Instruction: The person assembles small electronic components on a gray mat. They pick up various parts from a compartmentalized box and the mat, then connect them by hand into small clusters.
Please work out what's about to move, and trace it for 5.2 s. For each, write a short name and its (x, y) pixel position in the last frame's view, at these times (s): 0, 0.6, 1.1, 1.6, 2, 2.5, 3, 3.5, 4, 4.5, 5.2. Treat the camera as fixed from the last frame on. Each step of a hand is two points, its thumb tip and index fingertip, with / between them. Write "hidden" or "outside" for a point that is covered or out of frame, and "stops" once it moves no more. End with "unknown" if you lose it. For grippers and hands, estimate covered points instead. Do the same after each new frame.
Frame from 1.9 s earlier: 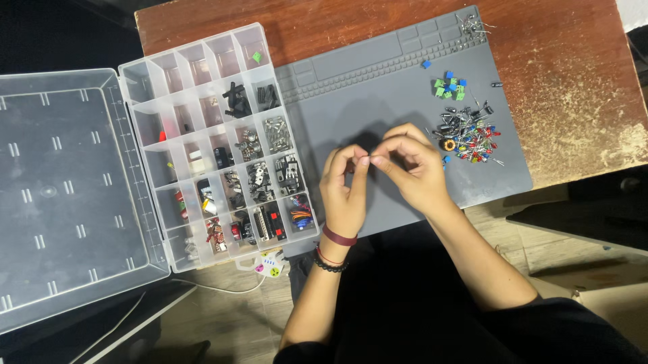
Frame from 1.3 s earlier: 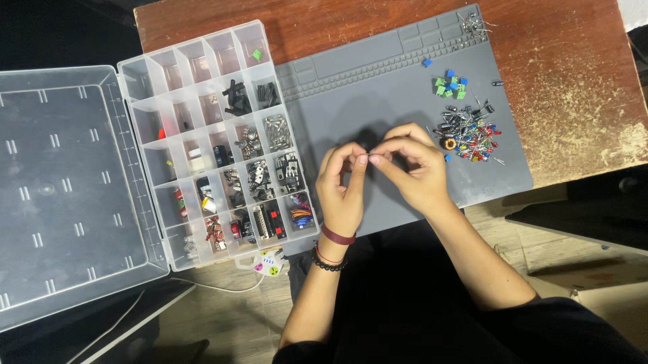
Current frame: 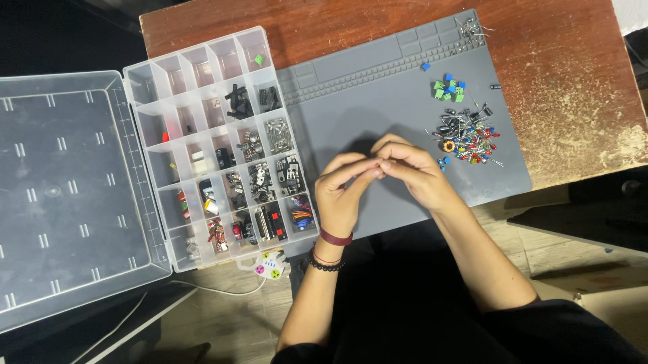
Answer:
small clear LED with wire leads: (381, 165) (378, 165) (375, 160) (376, 156) (371, 154) (369, 158) (374, 157) (376, 156) (368, 155) (377, 156) (376, 158)
left hand: (381, 169)/(380, 158) (377, 167)/(375, 163) (371, 160)/(373, 156) (377, 160)/(375, 147) (366, 155)/(365, 147) (360, 155)/(366, 153) (369, 155)/(366, 156) (370, 157)/(370, 151) (360, 155)/(363, 154) (375, 159)/(377, 151) (376, 163)/(375, 155)
right hand: (382, 161)/(378, 171) (379, 162)/(377, 170) (380, 160)/(373, 152) (377, 152)/(374, 145) (377, 151)/(375, 146) (376, 152)/(372, 152) (375, 155)/(375, 152) (376, 152)/(376, 149) (375, 158)/(381, 137) (378, 153)/(379, 150) (372, 157)/(372, 153)

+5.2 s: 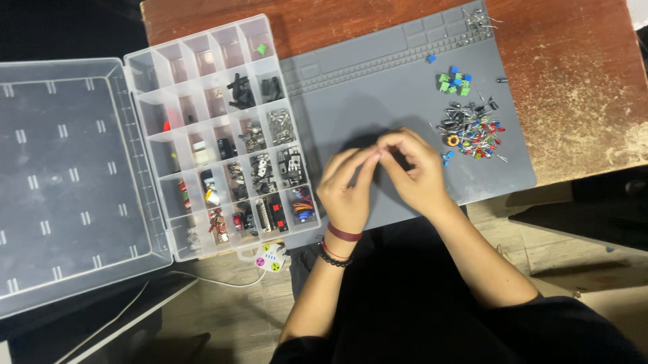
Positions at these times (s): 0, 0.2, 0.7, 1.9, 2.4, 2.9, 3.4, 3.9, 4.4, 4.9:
small clear LED with wire leads: (380, 151) (371, 161) hidden hidden hidden hidden hidden hidden hidden hidden
yellow toroidal inductor: (453, 140) (453, 140) (453, 140) (454, 140) (376, 142) (368, 144) stops
left hand: (379, 156)/(378, 148) (360, 189)/(369, 185) (160, 198)/(160, 196) (390, 154)/(394, 146) (372, 150)/(371, 132) (366, 147)/(369, 134) stops
right hand: (376, 149)/(375, 145) (385, 149)/(378, 135) (378, 145)/(376, 141) (447, 147)/(452, 135) (379, 146)/(381, 131) (374, 146)/(376, 138) (375, 144)/(371, 137) (384, 136)/(375, 140) (379, 147)/(377, 142) (370, 151)/(369, 140)

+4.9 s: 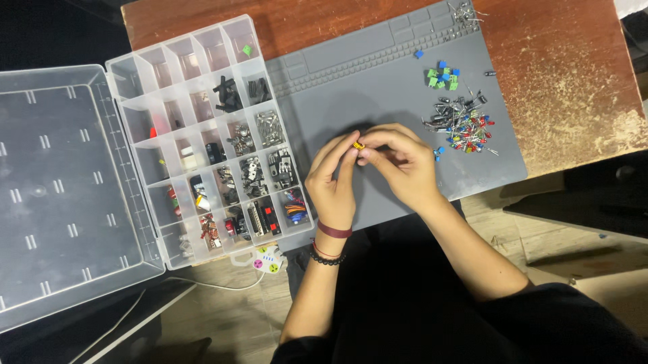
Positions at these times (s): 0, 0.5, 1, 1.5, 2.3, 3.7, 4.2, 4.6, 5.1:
left hand: (355, 148)/(357, 133) (355, 149)/(356, 139) (359, 156)/(363, 146) (363, 151)/(364, 143) (353, 149)/(350, 143) (360, 151)/(356, 145) (358, 154)/(355, 148) (357, 147)/(353, 140) (357, 149)/(360, 138)
right hand: (360, 150)/(359, 139) (365, 148)/(365, 144) (368, 160)/(371, 150) (372, 153)/(376, 150) (358, 154)/(358, 129) (357, 159)/(358, 141) (358, 156)/(359, 148) (362, 153)/(363, 135) (365, 149)/(364, 135)

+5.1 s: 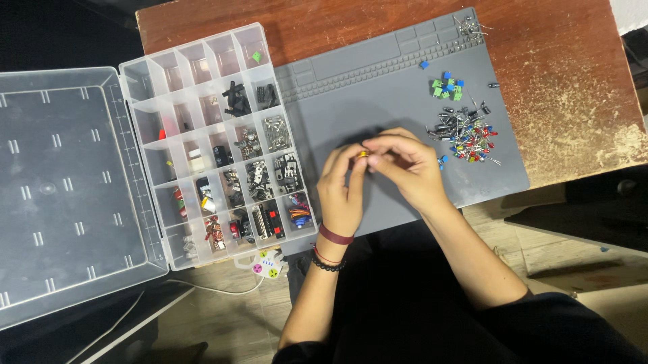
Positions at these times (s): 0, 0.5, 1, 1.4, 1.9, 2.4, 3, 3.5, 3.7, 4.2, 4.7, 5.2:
yellow toroidal inductor: (362, 154) (365, 156) (362, 161) (364, 160) (367, 158) (366, 159) (366, 159) (370, 162) stops
left hand: (362, 156)/(366, 146) (365, 158)/(367, 150) (361, 157)/(359, 152) (366, 162)/(366, 163) (371, 160)/(370, 143) (371, 161)/(368, 146) (369, 161)/(367, 146) (369, 161)/(370, 153) (372, 161)/(371, 154) (371, 165)/(368, 155) stops
right hand: (369, 156)/(369, 143) (370, 157)/(373, 150) (367, 162)/(366, 150) (368, 162)/(371, 157) (370, 161)/(373, 146) (370, 161)/(373, 148) (368, 165)/(368, 148) (373, 156)/(372, 155) (377, 158)/(375, 154) (374, 168)/(374, 152) (375, 159)/(374, 148) (376, 159)/(376, 145)

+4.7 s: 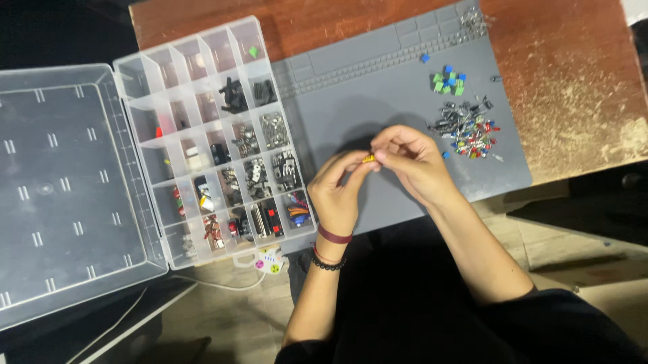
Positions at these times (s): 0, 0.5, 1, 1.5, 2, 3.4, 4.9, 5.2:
yellow toroidal inductor: (369, 159) (371, 162) (366, 155) (373, 163) (290, 205) hidden (292, 205) (292, 205)
small blue component with leads: (439, 159) (439, 159) (439, 159) (439, 159) (439, 159) (439, 159) (429, 152) (417, 149)
left hand: (377, 160)/(370, 149) (376, 162)/(372, 154) (370, 157)/(367, 143) (380, 163)/(376, 157) (298, 211)/(274, 205) (288, 205)/(294, 201) (385, 166)/(391, 164) (390, 168)/(389, 155)
right hand: (375, 156)/(374, 145) (376, 156)/(376, 141) (371, 154)/(374, 140) (392, 134)/(381, 135) (380, 144)/(376, 150) (365, 157)/(365, 164) (432, 156)/(430, 150) (424, 146)/(421, 146)

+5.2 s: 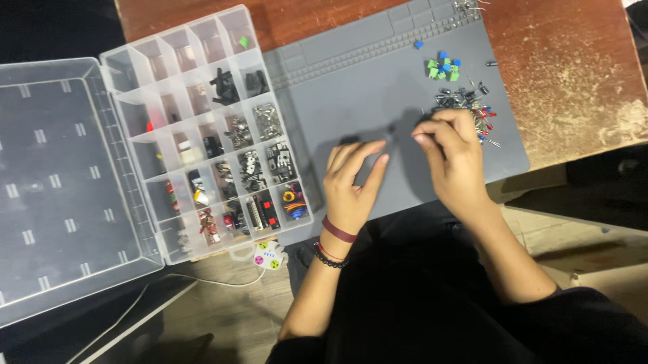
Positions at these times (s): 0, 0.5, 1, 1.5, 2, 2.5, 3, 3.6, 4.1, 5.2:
small blue component with leads: (413, 135) (371, 148) (369, 142) (363, 149) (365, 146) (376, 148) (364, 148) (366, 143) stops
left hand: (386, 155)/(385, 141) (368, 152)/(370, 146) (366, 142)/(366, 139) (357, 145)/(363, 145) (362, 145)/(363, 140) (372, 153)/(376, 144) (357, 146)/(363, 142) (362, 143)/(367, 137) (365, 145)/(368, 139) (367, 145)/(369, 135)
right hand: (420, 132)/(417, 132) (375, 144)/(372, 146) (391, 138)/(395, 117) (367, 149)/(365, 141) (372, 143)/(374, 140) (378, 145)/(382, 148) (365, 152)/(369, 143) (369, 141)/(367, 140) stops

